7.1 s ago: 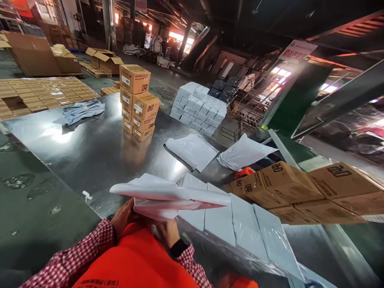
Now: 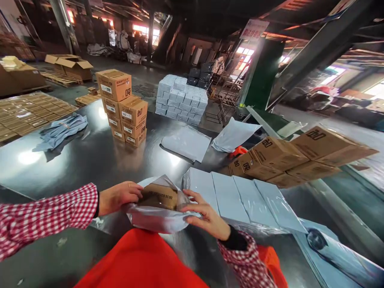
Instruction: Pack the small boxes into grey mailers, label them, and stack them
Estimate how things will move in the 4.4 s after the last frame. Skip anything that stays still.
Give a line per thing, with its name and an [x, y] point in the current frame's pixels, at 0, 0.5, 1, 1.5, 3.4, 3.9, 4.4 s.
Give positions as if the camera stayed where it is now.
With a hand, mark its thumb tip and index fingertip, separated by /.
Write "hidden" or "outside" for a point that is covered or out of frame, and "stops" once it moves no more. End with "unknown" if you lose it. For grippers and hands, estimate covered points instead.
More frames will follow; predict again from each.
grey plastic mailer: [157, 213] [147, 204] [157, 202] [167, 201] [165, 209] [159, 209] [159, 211]
small brown cardboard box: [158, 198] [151, 192] [159, 187] [165, 190] hidden hidden hidden
left hand: [133, 204]/[137, 210] [129, 194]/[130, 200] [131, 188]/[132, 194] [136, 188]/[133, 196] [142, 184]/[138, 195] [138, 194]/[136, 193] [139, 192]/[136, 190]
right hand: [189, 219]/[183, 209] [175, 209]/[171, 205] [194, 192]/[190, 195] [206, 199]/[205, 204] [187, 191]/[187, 190] [140, 193]/[137, 194] [140, 190]/[141, 191]

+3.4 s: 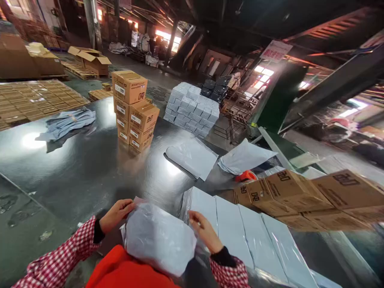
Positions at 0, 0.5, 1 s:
left hand: [139, 202]/[132, 212] [132, 211]/[130, 209] [134, 209]/[130, 206]
right hand: [187, 217]/[186, 214] [134, 210]/[131, 210] [135, 207]/[136, 207]

